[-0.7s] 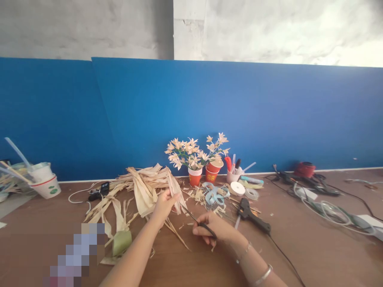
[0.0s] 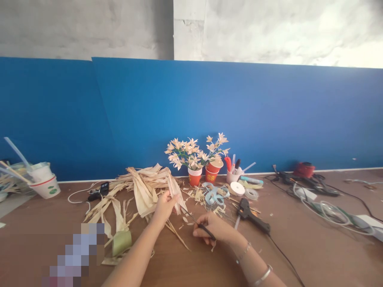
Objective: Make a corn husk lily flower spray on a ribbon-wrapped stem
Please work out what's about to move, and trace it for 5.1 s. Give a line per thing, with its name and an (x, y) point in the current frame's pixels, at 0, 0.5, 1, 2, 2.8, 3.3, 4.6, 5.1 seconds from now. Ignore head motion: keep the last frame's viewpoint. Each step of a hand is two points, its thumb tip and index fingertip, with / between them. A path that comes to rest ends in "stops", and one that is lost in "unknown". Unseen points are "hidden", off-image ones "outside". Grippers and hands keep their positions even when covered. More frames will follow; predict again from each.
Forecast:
black scissors: (200, 226) (203, 213) (205, 209) (198, 216) (198, 216) (198, 216) (196, 219) (197, 222)
pale corn husk sheet: (176, 191) (179, 194) (186, 196) (173, 187) (176, 187) (177, 188) (179, 190) (181, 191)
left hand: (182, 194)/(180, 193) (183, 192)/(181, 195) (197, 206)/(194, 207) (183, 192)/(182, 196) (189, 197)/(186, 200) (188, 198)/(185, 203) (187, 203)/(183, 207) (186, 206)/(179, 207)
right hand: (192, 235)/(197, 236) (189, 215)/(195, 206) (193, 209)/(198, 203) (189, 216)/(189, 220) (188, 215)/(192, 224) (189, 218)/(192, 225) (188, 224)/(192, 229) (190, 228)/(192, 233)

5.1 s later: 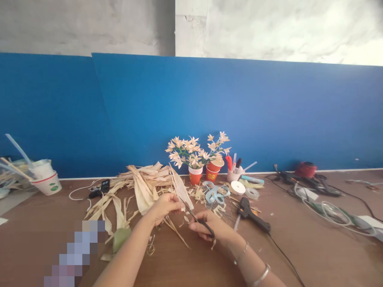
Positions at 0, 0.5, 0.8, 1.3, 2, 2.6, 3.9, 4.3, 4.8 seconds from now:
left hand: (186, 205)/(179, 205) (185, 205)/(180, 198) (184, 195)/(180, 201) (181, 194)/(177, 201) (181, 194)/(179, 198) (182, 192)/(179, 197) (181, 192)/(179, 197) (182, 192)/(179, 197) (181, 189)/(179, 193)
right hand: (190, 226)/(193, 231) (192, 226)/(194, 231) (191, 228)/(194, 232) (189, 233)/(192, 238) (189, 235)/(192, 238) (189, 234)/(192, 238) (189, 234)/(192, 236) (189, 234)/(193, 237) (188, 230)/(194, 234)

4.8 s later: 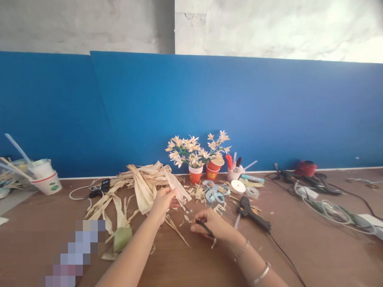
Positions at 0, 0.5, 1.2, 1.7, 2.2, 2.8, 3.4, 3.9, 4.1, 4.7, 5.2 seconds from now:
black scissors: (199, 222) (198, 220) (199, 220) (199, 221) (198, 222) (201, 223) (212, 225) (200, 216) (202, 214) (206, 212) (210, 212)
pale corn husk sheet: (178, 188) (175, 187) (172, 185) (177, 187) (181, 189) (182, 190) (173, 192) (169, 191) (171, 188) (168, 184) (167, 191)
left hand: (181, 189)/(179, 193) (181, 188)/(178, 192) (176, 186)/(175, 193) (181, 191)/(177, 197) (184, 194)/(181, 200) (185, 195)/(182, 201) (174, 193)/(174, 192) (175, 198)/(174, 196) (178, 199)/(178, 196) (169, 191)/(170, 193) (164, 195)/(164, 191)
right hand: (189, 229)/(194, 233) (188, 226)/(193, 228) (192, 228)/(195, 231) (193, 229)/(196, 231) (191, 229)/(196, 232) (195, 231)/(198, 233) (208, 234)/(212, 238) (204, 223)/(200, 224) (200, 221)/(199, 222) (204, 217)/(201, 216) (207, 213)/(212, 215)

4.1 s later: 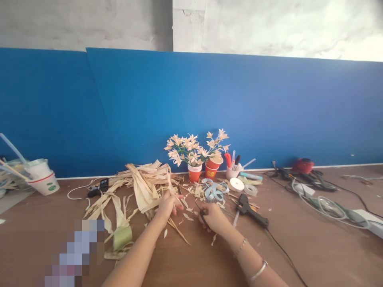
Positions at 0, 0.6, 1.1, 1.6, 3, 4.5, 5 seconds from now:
black scissors: (202, 212) (205, 210) (210, 210) (208, 214) (204, 212) stops
pale corn husk sheet: (171, 187) (167, 183) (166, 190) (165, 193) stops
small corn husk petal: (187, 218) (187, 218) (187, 218) (187, 217) (191, 208) (192, 207) (193, 215)
left hand: (178, 198)/(177, 195) (169, 189)/(169, 192) (164, 194)/(164, 190) (186, 214)/(188, 214) (188, 211)/(190, 213) (187, 209)/(188, 214) (180, 209)/(183, 211)
right hand: (199, 219)/(199, 220) (203, 215)/(200, 214) (206, 211)/(211, 213) (208, 221)/(208, 208) (197, 212)/(194, 212) (197, 210)/(194, 207) (196, 215)/(194, 219)

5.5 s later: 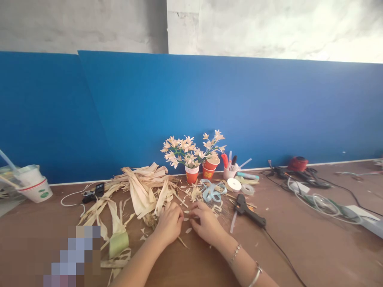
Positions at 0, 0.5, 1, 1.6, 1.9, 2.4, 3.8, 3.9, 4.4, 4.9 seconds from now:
small corn husk petal: (186, 212) (190, 210) (190, 210) (187, 212) (188, 212) (191, 213) (188, 223) stops
left hand: (180, 217)/(182, 219) (187, 214)/(191, 216) (186, 213)/(188, 216) (181, 212)/(183, 217) (184, 217)/(187, 219) (186, 212)/(189, 215) (182, 215)/(189, 213) (183, 216)/(187, 215) (183, 213)/(186, 215) (185, 213)/(188, 215)
right hand: (194, 220)/(187, 218) (193, 211)/(193, 218) (194, 213)/(191, 217) (202, 213)/(197, 215) (201, 217)/(197, 220) (196, 214)/(193, 217) (196, 216)/(191, 219) (197, 213)/(192, 216) (194, 212)/(188, 213) (197, 214)/(193, 213)

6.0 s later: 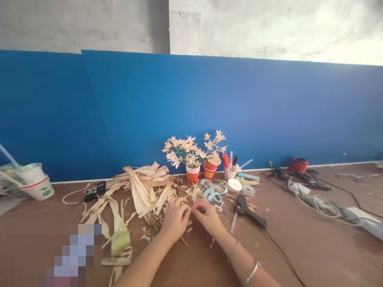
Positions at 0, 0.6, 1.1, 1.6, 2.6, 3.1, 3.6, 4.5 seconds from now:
small corn husk petal: (191, 209) (191, 208) (190, 210) (190, 209) (185, 219) hidden hidden hidden
left hand: (189, 211)/(192, 212) (188, 211)/(190, 212) (186, 211)/(189, 216) (187, 211)/(190, 213) (160, 238)/(162, 240) (180, 218)/(183, 221) (187, 214)/(188, 214) (186, 210)/(189, 213)

